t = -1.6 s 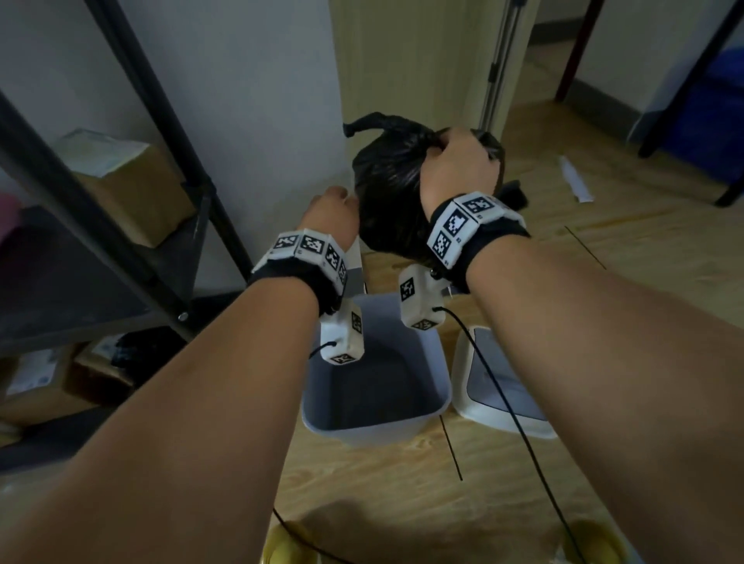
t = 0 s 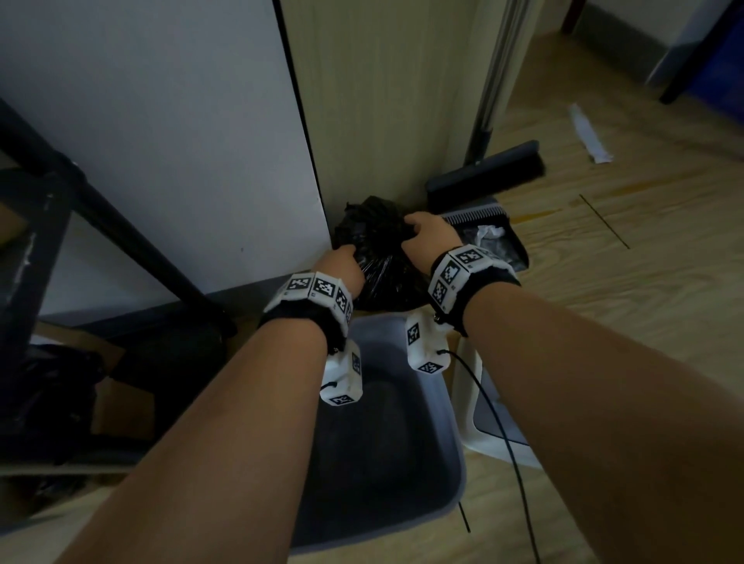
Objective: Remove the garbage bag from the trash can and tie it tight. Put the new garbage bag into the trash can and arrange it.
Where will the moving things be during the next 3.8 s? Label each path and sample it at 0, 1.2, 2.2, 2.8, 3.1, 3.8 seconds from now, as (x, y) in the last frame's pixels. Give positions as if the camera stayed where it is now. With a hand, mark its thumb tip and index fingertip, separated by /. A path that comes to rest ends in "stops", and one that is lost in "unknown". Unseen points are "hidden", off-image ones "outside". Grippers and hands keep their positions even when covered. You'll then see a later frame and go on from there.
full tied black garbage bag: (381, 254) (392, 238) stops
new empty black garbage bag: (52, 390) (52, 390) (52, 390) (65, 390) (84, 398) outside
left hand: (345, 268)/(345, 250) (204, 490)/(196, 425) outside (1, 516)/(16, 517) outside/(15, 519) outside
right hand: (408, 241)/(404, 214) (295, 458)/(279, 387) (58, 547)/(32, 495) (63, 471)/(27, 412) (86, 464)/(94, 446) outside

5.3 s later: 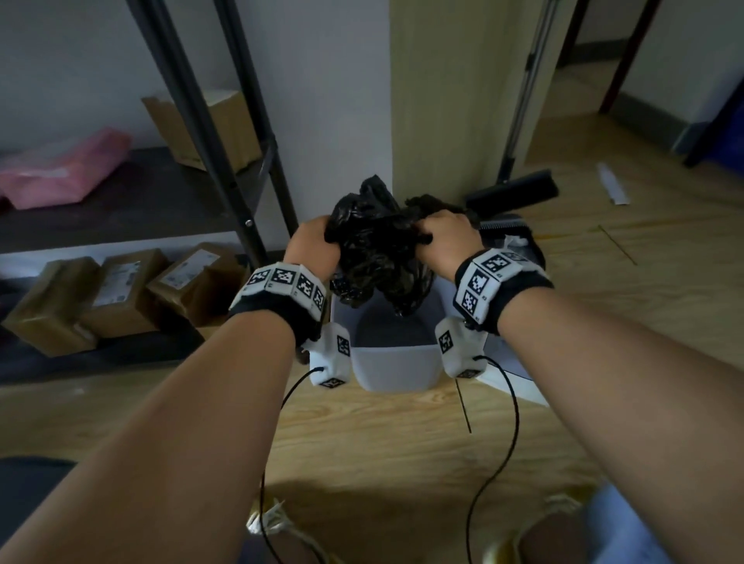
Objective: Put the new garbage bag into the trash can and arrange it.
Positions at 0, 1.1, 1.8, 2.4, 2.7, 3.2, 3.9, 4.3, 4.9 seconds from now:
new empty black garbage bag: (378, 247) (403, 276) (392, 293) (385, 293) (386, 292) (386, 294) (391, 294) stops
left hand: (333, 237)/(339, 234) (362, 225)/(360, 238) (332, 256)/(327, 261) (328, 255)/(328, 263) (331, 251)/(332, 259) (333, 255)/(332, 252) (329, 265)/(330, 264) (371, 293)/(379, 288) (364, 314)/(369, 310)
right hand: (413, 247)/(407, 237) (451, 250)/(448, 240) (455, 254)/(460, 261) (439, 250)/(435, 258) (441, 244)/(439, 252) (440, 249)/(438, 257) (454, 266)/(461, 262) (421, 299)/(418, 289) (431, 279)/(431, 291)

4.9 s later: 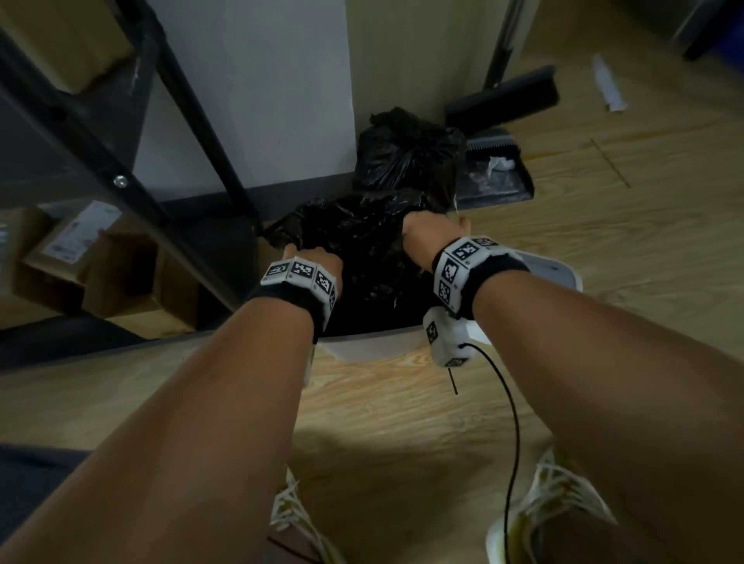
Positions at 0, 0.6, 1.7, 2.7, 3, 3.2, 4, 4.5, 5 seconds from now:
new empty black garbage bag: (370, 258) (396, 242) (374, 252) (384, 257) (378, 261) (386, 262) (374, 261) (365, 256) (369, 267)
left hand: (330, 286)/(335, 277) (354, 223)/(356, 228) (359, 294)/(369, 280) (355, 259)/(356, 256) (347, 220)/(338, 236) (389, 233)/(369, 250) (322, 308)/(321, 327) (288, 326)/(274, 311) (283, 357)/(288, 343)
right hand: (414, 236)/(414, 254) (453, 194)/(444, 193) (423, 268)/(419, 274) (428, 212)/(435, 235) (409, 275)/(420, 228) (429, 260)/(428, 224) (450, 318)/(453, 333) (360, 334)/(345, 321) (334, 344)/(323, 335)

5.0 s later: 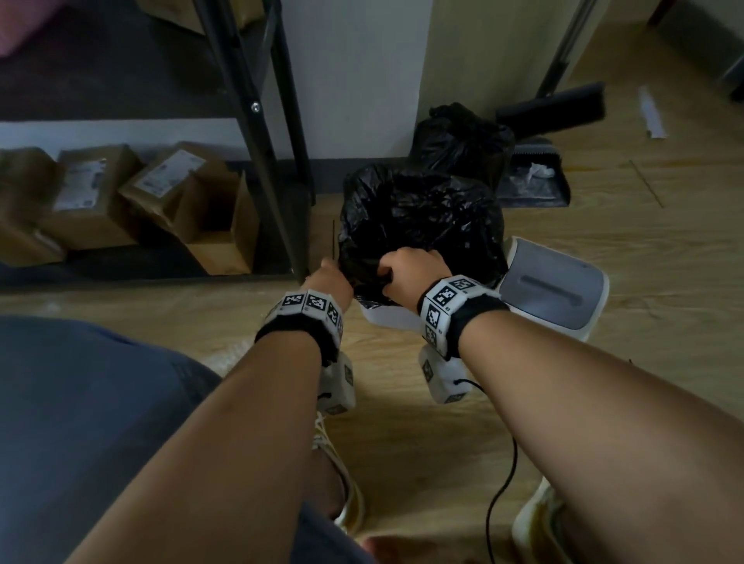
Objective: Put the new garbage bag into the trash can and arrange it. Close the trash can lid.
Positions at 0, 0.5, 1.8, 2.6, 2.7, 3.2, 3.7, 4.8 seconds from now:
new empty black garbage bag: (421, 230) (421, 231) (408, 243) (387, 232) stops
gray and white swing lid: (552, 288) (552, 288) (552, 288) (552, 288) (552, 288) (558, 282) (551, 280) (591, 190)
left hand: (340, 291)/(342, 284) (332, 260)/(328, 259) (330, 238)/(329, 251) (506, 205)/(506, 182) (531, 218)/(530, 196) (528, 283)/(519, 272) (507, 296)/(498, 268) (505, 206)/(500, 170)
right hand: (389, 283)/(378, 277) (381, 287)/(396, 298) (456, 225)/(479, 199) (565, 254)/(584, 225) (582, 270)/(607, 240) (594, 311)/(610, 305) (596, 319)/(594, 319) (650, 236)/(654, 234)

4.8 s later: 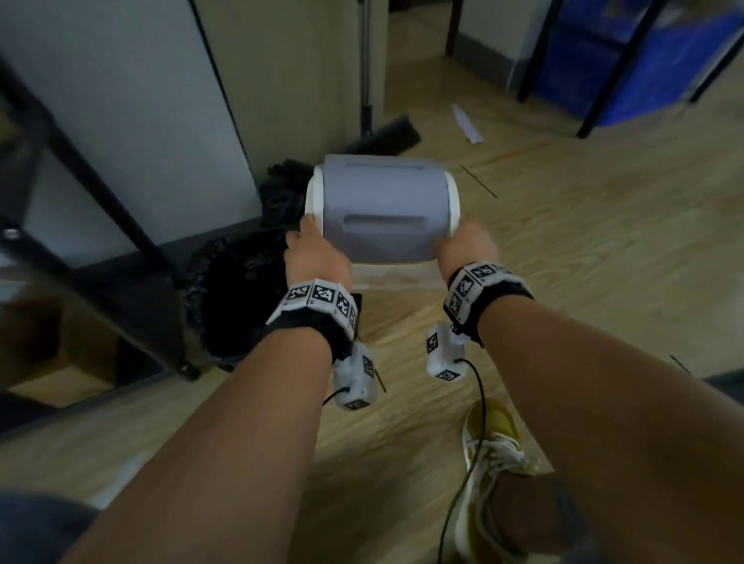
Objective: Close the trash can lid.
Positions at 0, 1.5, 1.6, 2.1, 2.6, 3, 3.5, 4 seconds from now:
new empty black garbage bag: (238, 293) (238, 293) (238, 293) (238, 293) (238, 293) (284, 336) (257, 298) (253, 291)
gray plastic trash can: (244, 320) (244, 320) (244, 320) (244, 320) (244, 320) (278, 353) (255, 315) (250, 308)
gray and white swing lid: (385, 219) (260, 277) (262, 276) (274, 286) (273, 281) (239, 265) (211, 228) (207, 222)
left hand: (326, 250)/(314, 219) (206, 308)/(188, 310) (209, 313)/(190, 320) (219, 331)/(203, 330) (222, 320)/(203, 331) (176, 305)/(172, 314) (163, 261)/(151, 276) (161, 263)/(146, 265)
right hand: (451, 239)/(457, 236) (325, 280)/(333, 260) (325, 279)/(334, 260) (342, 285)/(350, 259) (330, 278)/(348, 283) (295, 266)/(308, 272) (264, 227)/(275, 233) (263, 231)/(280, 224)

